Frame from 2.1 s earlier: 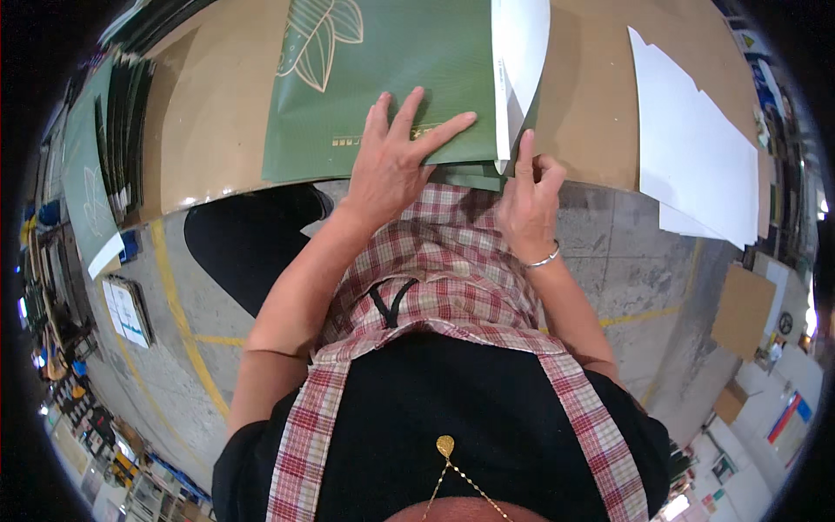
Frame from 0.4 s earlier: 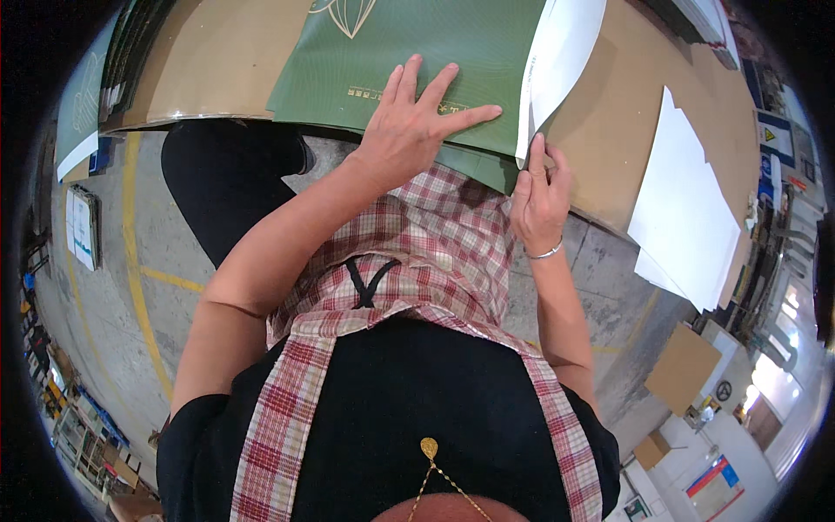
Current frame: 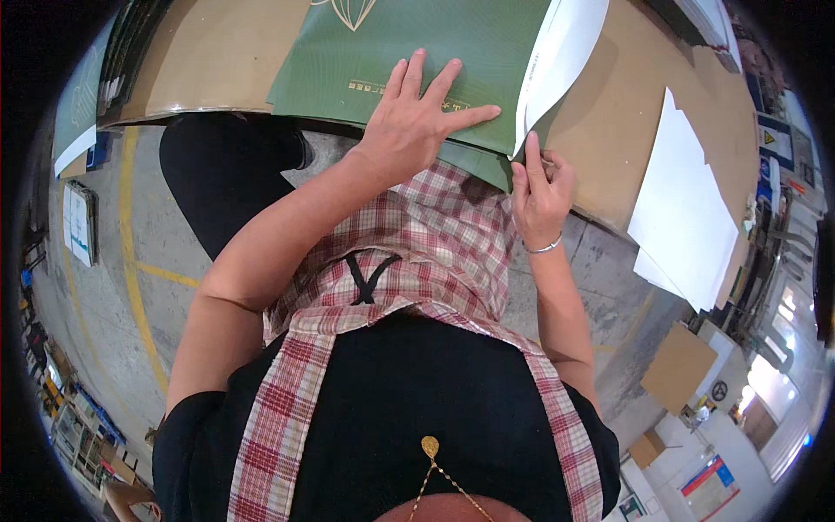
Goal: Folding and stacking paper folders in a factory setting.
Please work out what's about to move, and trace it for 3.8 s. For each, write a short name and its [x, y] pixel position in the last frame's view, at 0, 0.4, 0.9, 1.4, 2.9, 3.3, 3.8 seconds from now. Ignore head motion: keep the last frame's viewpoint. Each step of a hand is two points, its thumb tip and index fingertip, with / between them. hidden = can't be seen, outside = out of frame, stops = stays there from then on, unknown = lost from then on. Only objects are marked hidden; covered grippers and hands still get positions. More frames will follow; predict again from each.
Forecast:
green paper folder with gold leaf print: [431, 60] [426, 61] [423, 58] [424, 46] [410, 43] [412, 46] [419, 44]
left hand: [436, 114]/[497, 111] [435, 114]/[491, 112] [437, 121]/[486, 115] [493, 146]/[479, 84] [507, 53]/[506, 11] [508, 60]/[507, 17] [496, 50]/[509, 18]
right hand: [512, 164]/[528, 136] [506, 164]/[519, 135] [502, 165]/[511, 132] [531, 157]/[528, 127] [527, 56]/[547, 23] [531, 48]/[550, 20] [528, 13]/outside

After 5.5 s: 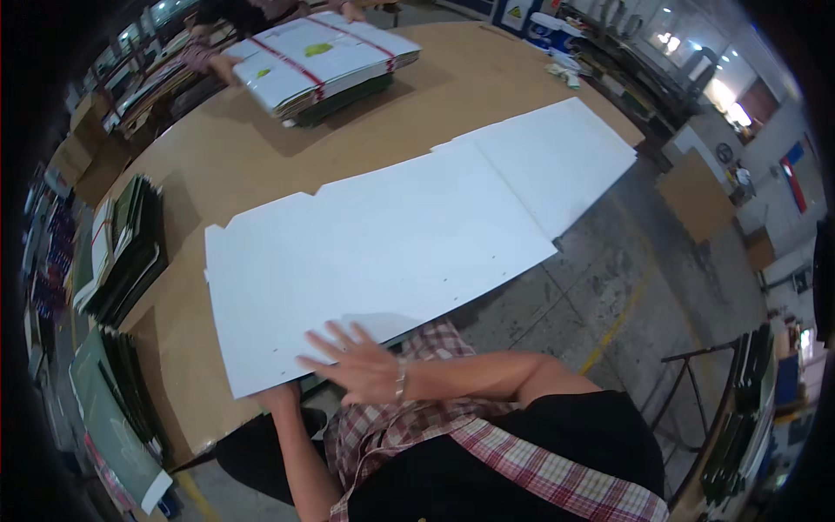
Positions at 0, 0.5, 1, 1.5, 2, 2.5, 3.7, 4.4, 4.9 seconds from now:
green paper folder with gold leaf print: [372, 261] [322, 280] [310, 286] [298, 294] [325, 282] [326, 283] [303, 300] [304, 307] [307, 308]
left hand: [268, 351]/[255, 338] [349, 412]/[326, 399] [308, 355]/[293, 353] [243, 383]/[236, 378] [323, 366]/[307, 320] [316, 369]/[312, 322] [345, 342]/[357, 296] [349, 328]/[362, 296] [354, 333]/[365, 297]
right hand: [349, 391]/[305, 351] [396, 328]/[369, 322] [362, 326]/[352, 321] [354, 363]/[325, 354] [371, 382]/[363, 378] [414, 289]/[422, 302] [406, 319]/[382, 286] [403, 320]/[379, 300] [401, 322]/[376, 301]

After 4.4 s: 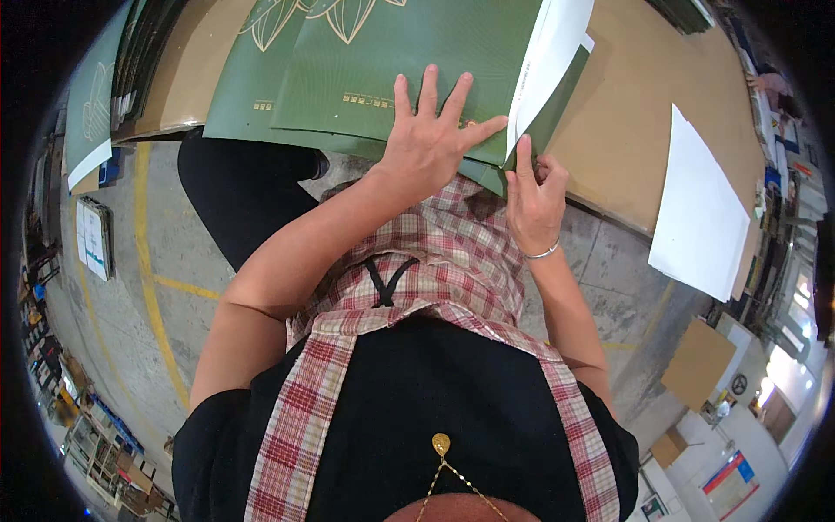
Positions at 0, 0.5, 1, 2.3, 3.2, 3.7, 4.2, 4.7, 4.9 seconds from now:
green paper folder with gold leaf print: [417, 65] [410, 68] [402, 62] [387, 34] [375, 24] [395, 38] [392, 21] [393, 12] [421, 18]
left hand: [459, 128]/[506, 117] [456, 137]/[507, 121] [494, 162]/[493, 103] [497, 161]/[491, 95] [491, 66]/[495, 26] unknown
right hand: [508, 175]/[519, 139] [505, 174]/[514, 136] [505, 175]/[510, 134] [524, 75]/[538, 35] unknown

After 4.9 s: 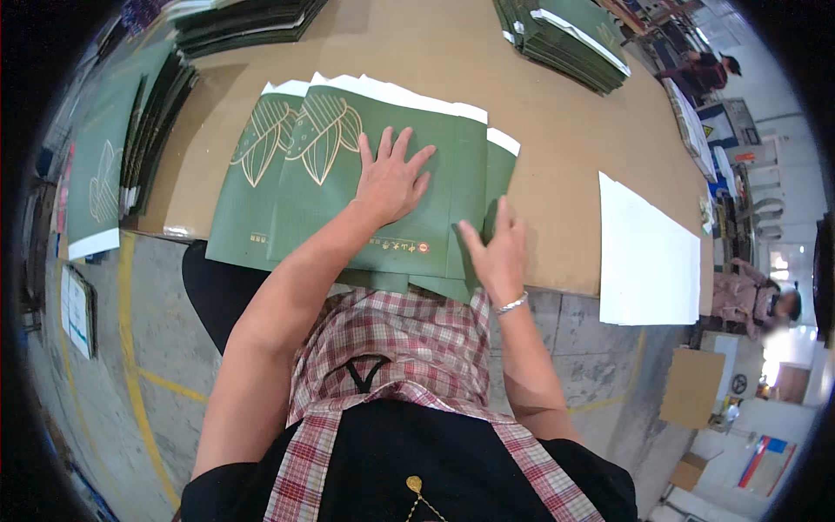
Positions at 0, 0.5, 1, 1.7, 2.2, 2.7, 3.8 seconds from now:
green paper folder with gold leaf print: [248, 189] [357, 276] [412, 262] hidden hidden hidden hidden
green paper folder with gold leaf print: [381, 183] [385, 183] [424, 161] [270, 187] stops
green paper folder with gold leaf print: [646, 254] [646, 254] [646, 254] [641, 255] [489, 196] [431, 176] [420, 172]
left hand: [419, 174]/[430, 144] [283, 148]/[250, 136] [327, 152]/[313, 131] [421, 271]/[432, 223] [391, 252]/[399, 215] [415, 348]/[430, 333] [276, 190]/[229, 176]
right hand: [464, 226]/[504, 202] [449, 274]/[478, 252] [494, 228]/[525, 198] [617, 302]/[617, 290] [371, 301]/[381, 214] [452, 283]/[444, 261] [411, 279]/[401, 245]

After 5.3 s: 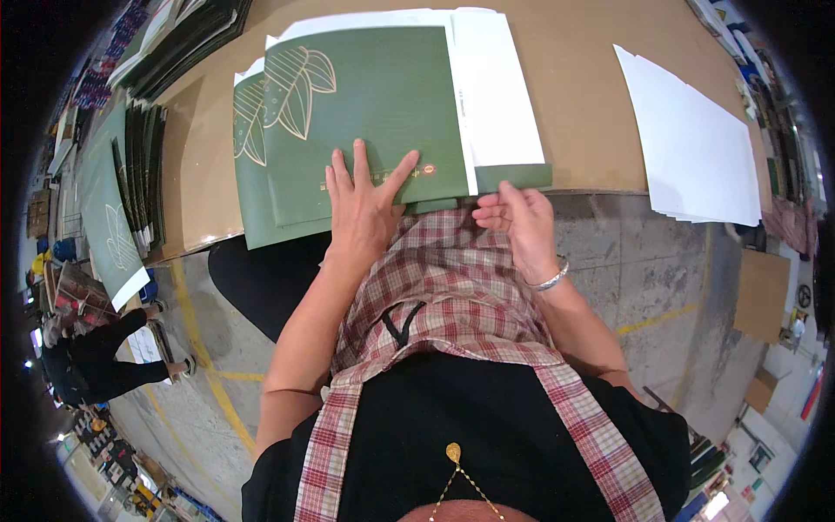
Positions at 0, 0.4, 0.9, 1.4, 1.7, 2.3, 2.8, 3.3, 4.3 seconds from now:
green paper folder with gold leaf print: [385, 117] [384, 119] [361, 117] [356, 118] [355, 127] stops
left hand: [394, 203]/[414, 153] [412, 191]/[433, 140] [403, 178]/[436, 130] [401, 170]/[430, 122] [400, 167]/[440, 128] [401, 167]/[440, 135] [427, 183]/[434, 140] [459, 170]/[419, 120] [460, 173]/[421, 122]
right hand: [499, 184]/[490, 193] [506, 186]/[510, 198] [492, 174]/[490, 126] [480, 171]/[489, 116] [486, 171]/[474, 131] [478, 171]/[461, 136] [475, 176]/[453, 144] [455, 104]/[459, 56] [443, 70]/[438, 33]

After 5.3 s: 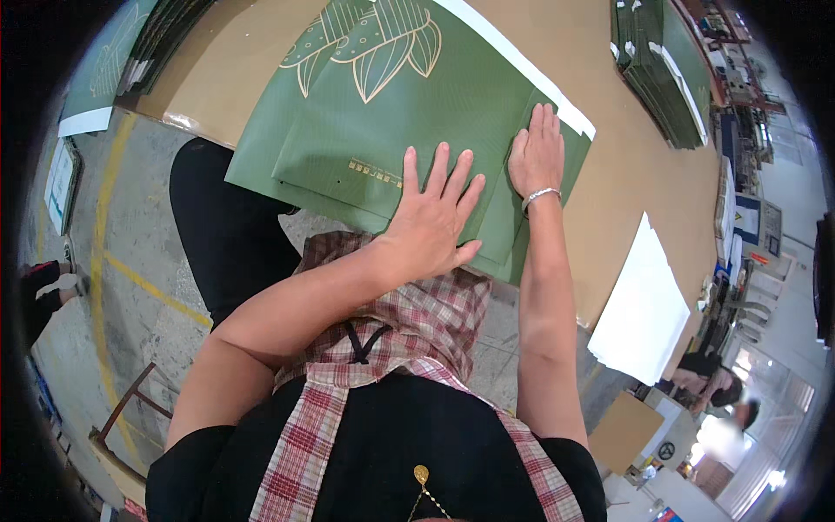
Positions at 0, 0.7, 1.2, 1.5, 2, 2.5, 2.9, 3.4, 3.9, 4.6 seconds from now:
green paper folder with gold leaf print: [417, 128] [409, 115] [419, 106] [465, 121] [529, 52] hidden outside [184, 16] [201, 7] [164, 0]
pile of green paper folders: [117, 55] [117, 55] [117, 55] [117, 55] [117, 55] [152, 12] [186, 25] [199, 39] [215, 30] [172, 23]
right hand: [523, 131]/[541, 105] [492, 182]/[501, 160] [536, 162]/[549, 170] [557, 161]/[544, 152] [577, 176]/[604, 151] unknown

